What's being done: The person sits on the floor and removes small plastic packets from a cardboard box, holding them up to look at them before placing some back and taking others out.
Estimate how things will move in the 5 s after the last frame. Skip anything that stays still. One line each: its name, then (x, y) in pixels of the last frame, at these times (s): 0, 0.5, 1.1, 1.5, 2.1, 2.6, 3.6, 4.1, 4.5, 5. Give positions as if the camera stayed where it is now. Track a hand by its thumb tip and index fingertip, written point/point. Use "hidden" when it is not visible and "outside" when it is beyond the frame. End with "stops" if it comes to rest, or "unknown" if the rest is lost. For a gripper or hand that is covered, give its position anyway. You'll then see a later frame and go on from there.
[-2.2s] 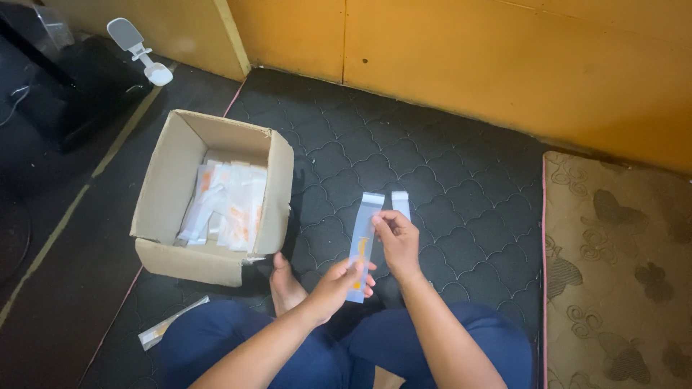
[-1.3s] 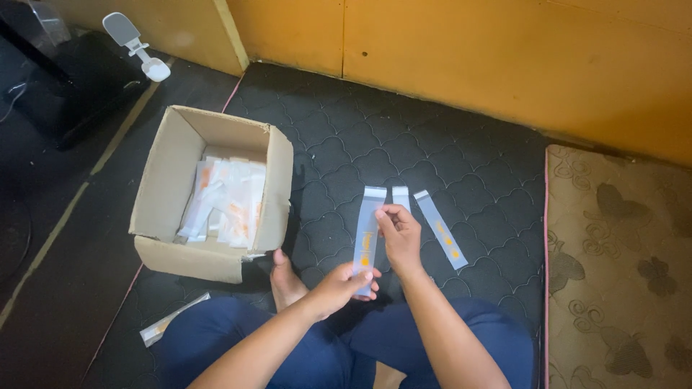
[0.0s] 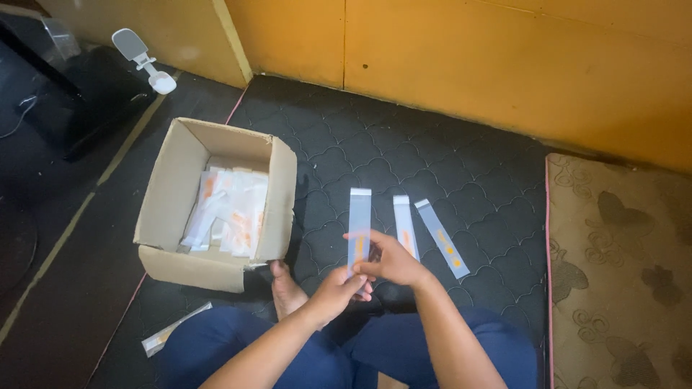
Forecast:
translucent plastic packets with orange print: (359, 238) (360, 237) (364, 238) (366, 239) (369, 240) (372, 241) (376, 232) (365, 227) (363, 230) (367, 235)
left hand: (363, 274)/(374, 280) (364, 271)/(373, 281) (365, 273)/(374, 282) (366, 275)/(375, 285) (367, 278)/(375, 288) (369, 279)/(377, 288) (353, 260)/(354, 256) (329, 237)/(330, 237) stops
right hand: (353, 267)/(343, 239) (353, 258)/(344, 237) (360, 242)/(350, 229) (372, 230)/(354, 227) (379, 224)/(359, 216) (381, 222)/(361, 217) (404, 217)/(401, 209) (401, 228)/(403, 209) (392, 235)/(391, 216) (366, 239)/(365, 222)

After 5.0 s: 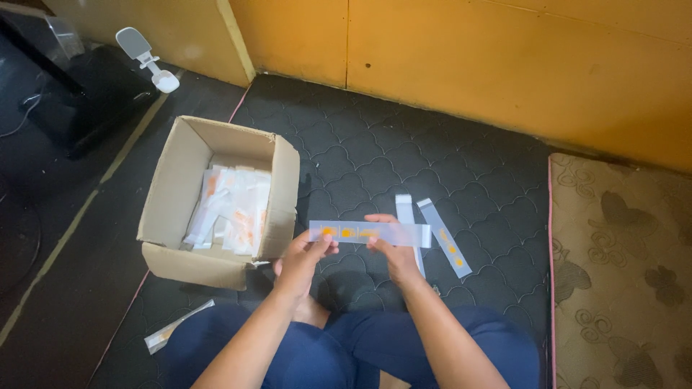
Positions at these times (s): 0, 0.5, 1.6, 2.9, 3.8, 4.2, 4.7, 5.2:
translucent plastic packets with orange print: (370, 233) (375, 243) (377, 244) (356, 246) (346, 236) (343, 247) (347, 245) (360, 240)
left hand: (331, 235)/(333, 238) (340, 240)/(343, 243) (340, 241)/(345, 247) (318, 246)/(319, 249) (341, 247)/(345, 213) (373, 250)/(377, 235) (359, 244)/(364, 231) (311, 238)/(314, 224)
right hand: (369, 238)/(367, 221) (350, 248)/(349, 230) (352, 246)/(349, 229) (401, 257)/(401, 235) (392, 249)/(391, 235) (386, 256)/(387, 245) (393, 253)/(394, 243) (407, 249)/(408, 241)

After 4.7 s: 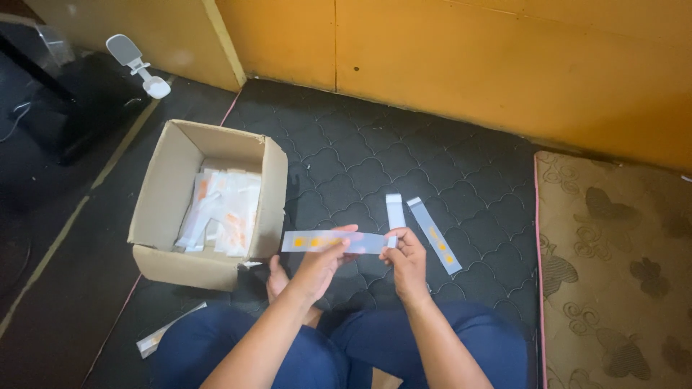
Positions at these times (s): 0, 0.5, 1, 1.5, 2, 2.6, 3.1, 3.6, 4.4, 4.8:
translucent plastic packets with orange print: (338, 242) (351, 236) (347, 234) (347, 234) (345, 232) (343, 228) (347, 229) (350, 230) (347, 232) (359, 236)
left hand: (350, 240)/(356, 228) (302, 234)/(305, 221) (298, 231)/(296, 217) (294, 232)/(295, 222) (295, 231)/(296, 222) (294, 232)/(296, 227) (289, 236)/(294, 225) (296, 235)/(295, 221) (301, 237)/(297, 226) (307, 239)/(304, 229)
right hand: (385, 249)/(385, 239) (398, 244)/(399, 237) (395, 243)/(394, 234) (395, 242)/(393, 234) (394, 241)/(393, 234) (397, 239)/(393, 231) (410, 237)/(398, 232) (401, 234)/(413, 220) (402, 231)/(393, 224) (376, 237)/(367, 228)

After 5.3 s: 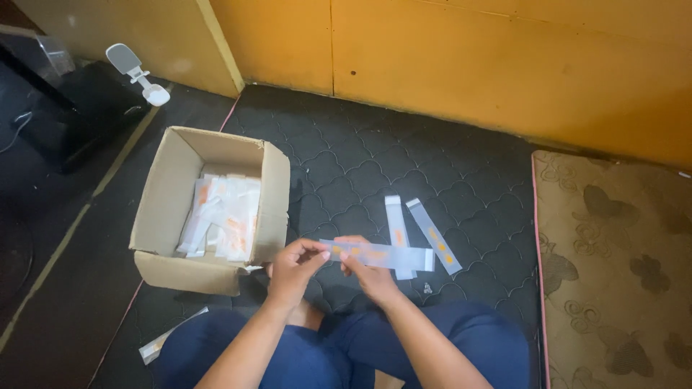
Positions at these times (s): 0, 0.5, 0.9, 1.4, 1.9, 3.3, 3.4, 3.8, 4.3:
translucent plastic packets with orange print: (377, 255) (381, 259) (377, 258) (370, 254) (360, 247) (334, 236) (335, 234) (339, 236) (335, 240)
left hand: (331, 253)/(327, 247) (335, 261)/(332, 253) (329, 260)/(326, 251) (322, 254)/(320, 246) (308, 246)/(307, 239) (288, 235)/(272, 222) (287, 234)/(276, 219) (291, 233)/(286, 216) (322, 252)/(319, 224)
right hand: (340, 255)/(335, 245) (337, 259)/(334, 246) (341, 256)/(336, 247) (350, 252)/(342, 244) (361, 247)/(354, 236) (381, 245)/(379, 228) stops

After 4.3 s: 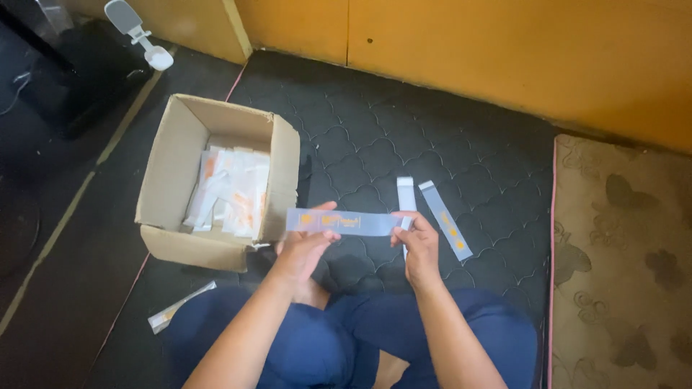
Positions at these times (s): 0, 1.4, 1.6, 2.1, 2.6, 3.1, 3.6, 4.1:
translucent plastic packets with orange print: (347, 223) (358, 222) (357, 222) (373, 212) (372, 231) (363, 218) (365, 216) (370, 226)
left hand: (334, 235)/(331, 205) (319, 220)/(312, 198) (317, 225)/(311, 208) (341, 247)/(341, 225) (366, 279)/(377, 257) (361, 267)/(369, 252) (360, 266)/(367, 254) (358, 273)/(365, 261)
right hand: (396, 229)/(393, 216) (407, 232)/(406, 218) (405, 229)/(407, 211) (412, 189)/(423, 164) (387, 193)/(389, 172) (365, 250)/(357, 211) (373, 219)/(372, 192) (382, 203)/(377, 189)

